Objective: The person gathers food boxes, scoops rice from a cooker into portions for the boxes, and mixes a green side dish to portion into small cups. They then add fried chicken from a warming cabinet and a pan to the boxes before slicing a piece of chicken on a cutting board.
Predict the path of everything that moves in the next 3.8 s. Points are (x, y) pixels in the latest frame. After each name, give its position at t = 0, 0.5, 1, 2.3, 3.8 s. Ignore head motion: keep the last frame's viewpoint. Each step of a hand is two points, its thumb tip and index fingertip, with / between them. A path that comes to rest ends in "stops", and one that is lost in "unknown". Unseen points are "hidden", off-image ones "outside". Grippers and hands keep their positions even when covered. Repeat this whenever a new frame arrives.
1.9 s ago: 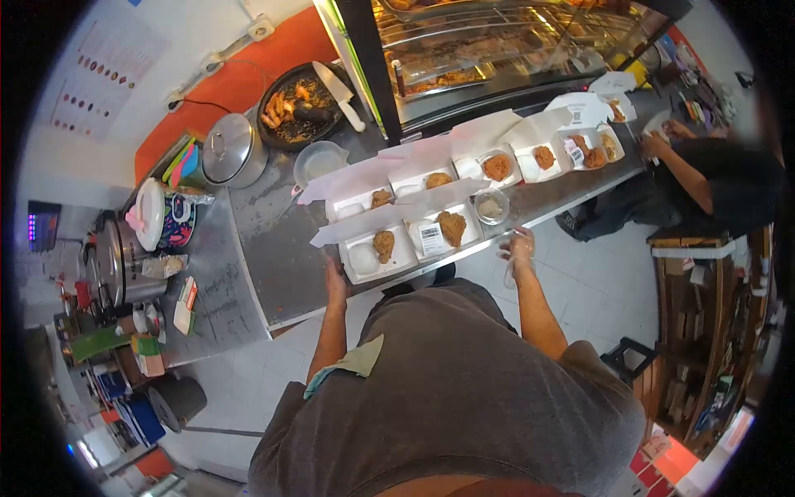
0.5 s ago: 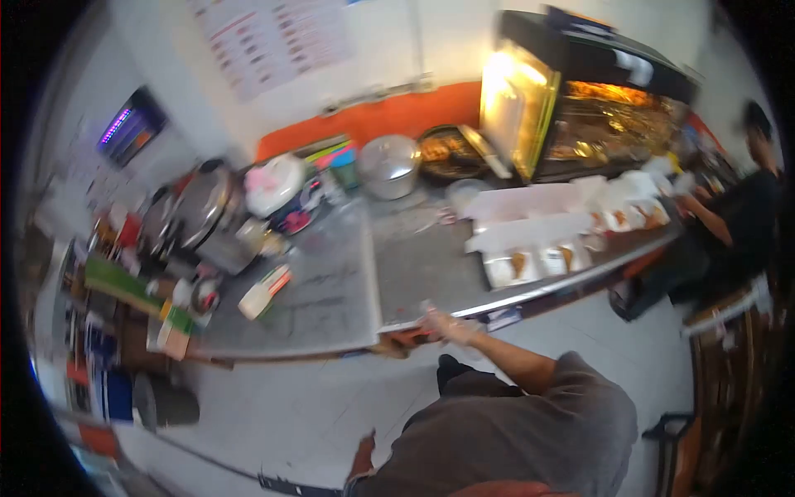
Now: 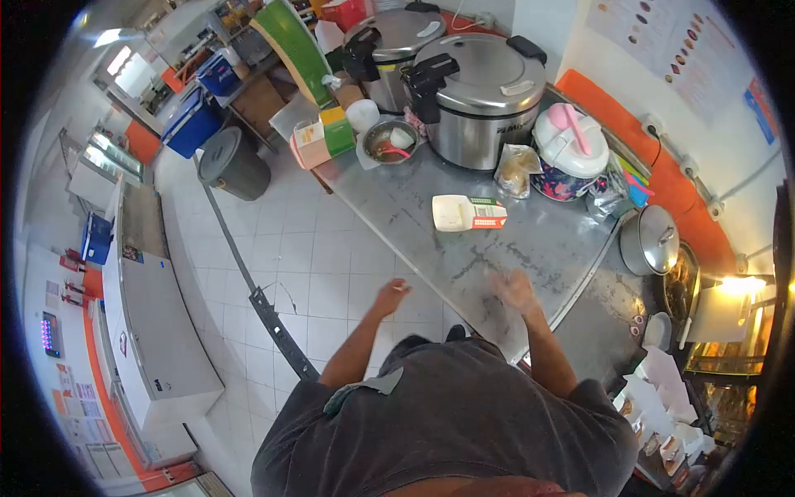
steel mixing bowl: (390, 142) (388, 140) (389, 165) (538, 287) (538, 287)
small white plastic cup: (400, 137) (390, 118) (389, 123) (667, 236) (667, 236)
left hand: (410, 292)/(405, 282) (368, 153)/(367, 158) (361, 171)/(361, 171) (558, 146)/(559, 129) (562, 149)/(560, 121)
right hand: (493, 278)/(498, 284) (395, 141)/(402, 139) (408, 148)/(411, 150) (593, 137)/(598, 125) (576, 124)/(576, 113)

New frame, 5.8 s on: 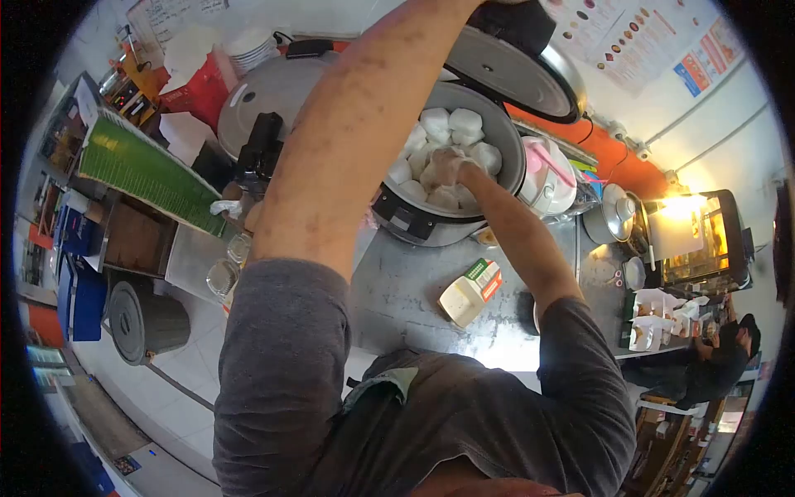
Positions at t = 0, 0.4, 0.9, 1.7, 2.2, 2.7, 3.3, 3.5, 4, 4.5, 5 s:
white rice portion: hidden (487, 277) (551, 302) stops
white rice wrapper: hidden (498, 280) (574, 307) (567, 306) (573, 306) (578, 315) (595, 304) (593, 290) (492, 318) hidden hidden

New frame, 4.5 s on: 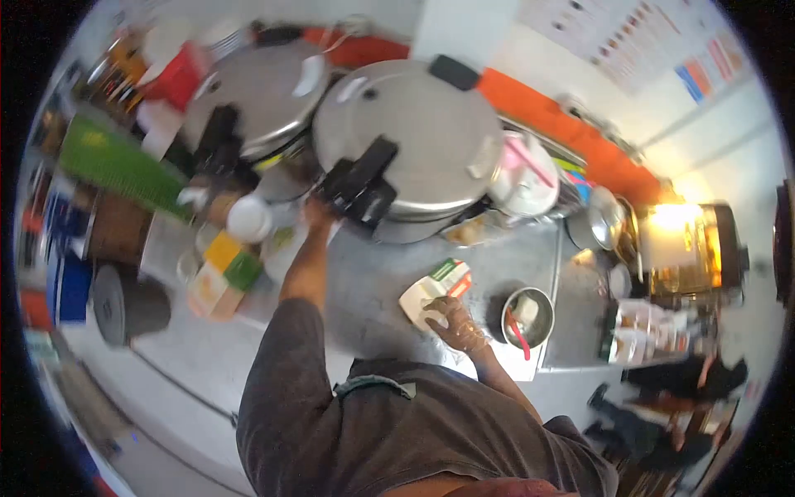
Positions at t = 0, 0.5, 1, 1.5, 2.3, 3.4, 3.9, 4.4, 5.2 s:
coral pink rice paddle: (579, 181) (579, 181) (569, 179) (586, 197) (590, 199) (606, 317) (608, 342) (606, 337) (614, 212)
translucent green container: (567, 194) (567, 194) (567, 194) (567, 194) (593, 190) (544, 308) (544, 309) (546, 310) (540, 246)
left hand: (326, 199)/(322, 198) (316, 245)/(305, 232) (394, 324)/(388, 316) (443, 300)/(441, 295) (494, 300)/(493, 292) (521, 310)/(548, 294) (530, 306)/(550, 301) (528, 302)/(550, 300) (537, 268)/(522, 241)
right hand: (432, 320)/(432, 307) (591, 212)/(591, 210) (586, 182)/(583, 181) (597, 202)/(597, 197) (593, 211)/(592, 207) (606, 331)/(611, 321) (605, 355)/(614, 346) (604, 348)/(611, 340) (613, 228)/(615, 221)

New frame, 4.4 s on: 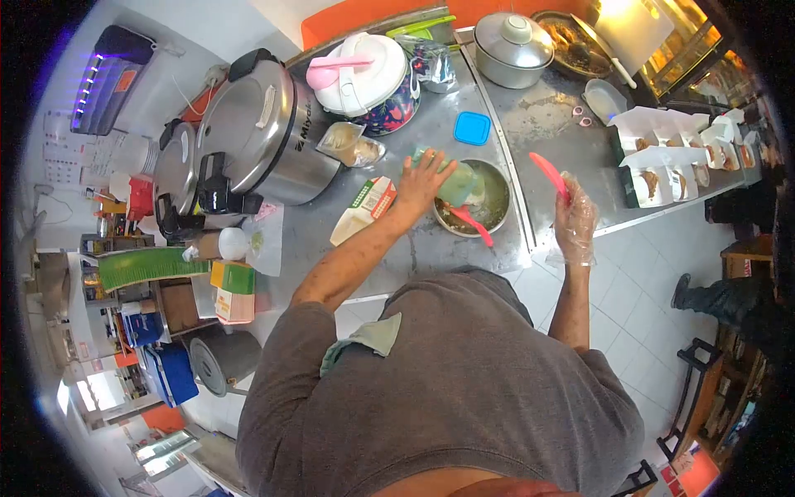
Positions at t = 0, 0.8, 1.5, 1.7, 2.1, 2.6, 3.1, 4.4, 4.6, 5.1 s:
steel mixing bowl: (473, 199) (473, 199) (473, 199) (473, 199) (473, 199) (473, 199) (475, 203) (465, 197) (459, 200) (456, 194)
red plastic spoon: (470, 220) (470, 220) (470, 220) (470, 220) (470, 220) (470, 220) (479, 194) (460, 214) (475, 195) (446, 219)
white rice portion: (475, 189) (475, 189) (475, 189) (475, 189) (475, 189) (475, 189) (463, 197) (461, 190) (448, 201) (445, 193)
coral pink rice paddle: (549, 173) (466, 25) (408, 33) (408, 33) (408, 33) (408, 33) hidden hidden hidden hidden
translucent green container: (450, 179) (424, 116) (433, 98) stops
left hand: (433, 181)/(457, 165) (448, 138)/(414, 124) (439, 140)/(413, 129) (421, 175)/(399, 163) (420, 231)/(407, 218) (422, 249)/(413, 239) (452, 227)/(452, 223) (448, 226)/(443, 219) (439, 226)/(430, 220) (437, 221)/(427, 212)
right hand: (564, 190)/(567, 173) (482, 41)/(483, 32) (443, 38)/(447, 39) (402, 62)/(403, 54) (343, 59)/(337, 45) (484, 187)/(485, 180) (485, 205)/(486, 202) (467, 224)/(460, 216) (477, 197)/(479, 194) (461, 222)/(463, 219)

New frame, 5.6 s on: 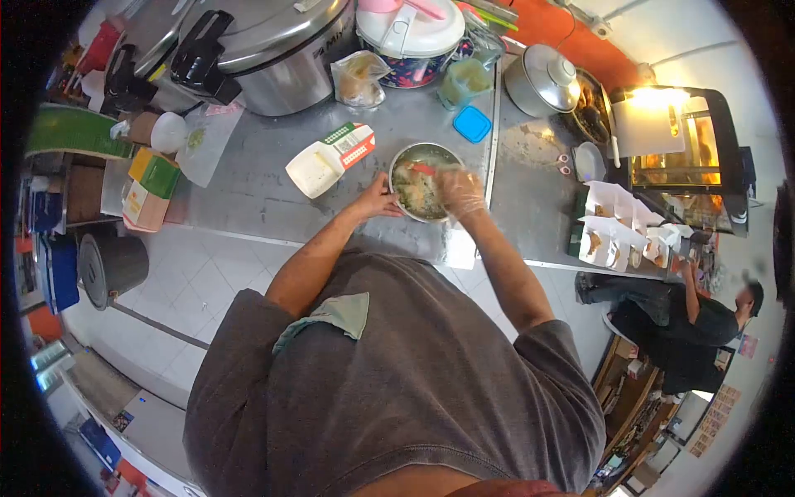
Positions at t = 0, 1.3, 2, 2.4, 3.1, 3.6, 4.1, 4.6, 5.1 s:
steel mixing bowl: (427, 181) (431, 176) (430, 184) (428, 180) (427, 173) (414, 172) (422, 169) (416, 172) (406, 170)
red plastic spoon: (426, 170) (434, 202) (437, 175) (416, 172) (424, 175) (424, 161) (426, 195) (400, 173) (417, 166)
white rice portion: (420, 188) (417, 180) (419, 185) (422, 176) (424, 191) (411, 179) (414, 168) (419, 166) (395, 174)
left hand: (399, 193)/(394, 180) (408, 200)/(401, 188) (408, 210)/(401, 200) (405, 205)/(398, 196) (402, 188)/(398, 173) (392, 194)/(387, 175) (404, 194)/(397, 175) (397, 203)/(389, 186) (380, 189)/(374, 180)
right hand: (442, 178)/(444, 177) (434, 213)/(441, 211) (432, 191)/(427, 172) (427, 198)/(411, 179) (443, 183)/(445, 181) (438, 173)/(444, 173) (436, 207)/(438, 201) (425, 196)/(417, 185) (417, 185)/(415, 173)

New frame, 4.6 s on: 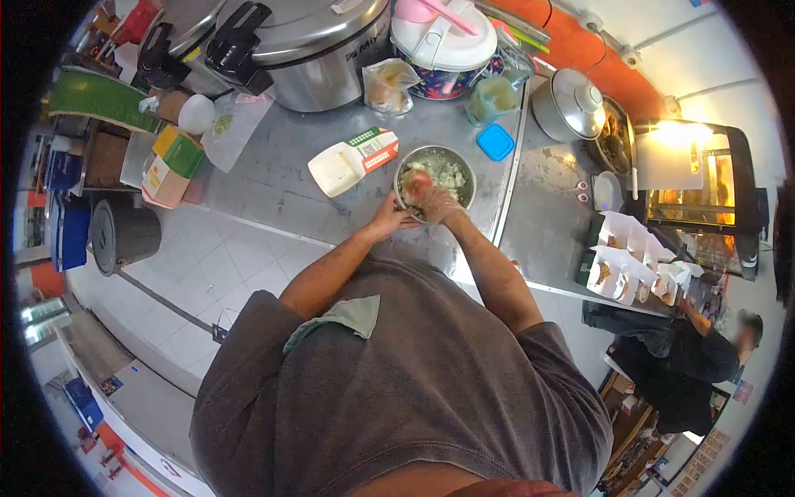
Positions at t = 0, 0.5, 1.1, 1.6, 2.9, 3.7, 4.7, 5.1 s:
steel mixing bowl: (435, 184) (426, 180) (423, 173) stops
red plastic spoon: (420, 183) (437, 178) (436, 180) (435, 182) (435, 182) (435, 182) (424, 176) (427, 166)
small white plastic cup: (588, 98) (588, 98) (588, 98) (588, 98) (588, 98) (598, 99) (356, 178) (382, 153)
white rice portion: (439, 178) (414, 183) hidden hidden (412, 174) stops
red and white food box: hidden hidden (131, 20) (131, 20) (167, 99) (261, 170) stops
left hand: (413, 211)/(408, 194) (398, 196)/(393, 186) (218, 160)/(217, 139) (149, 62)/(147, 64) (166, 118)/(172, 96) (488, 123)/(487, 101) (337, 167)/(345, 156) (356, 148)/(367, 139)
right hand: (441, 208)/(435, 196) (435, 197)/(434, 184) (283, 52)/(357, 9) outside (468, 203)/(470, 207) (601, 122)/(604, 122) (438, 181)/(445, 179) (428, 170)/(431, 162)

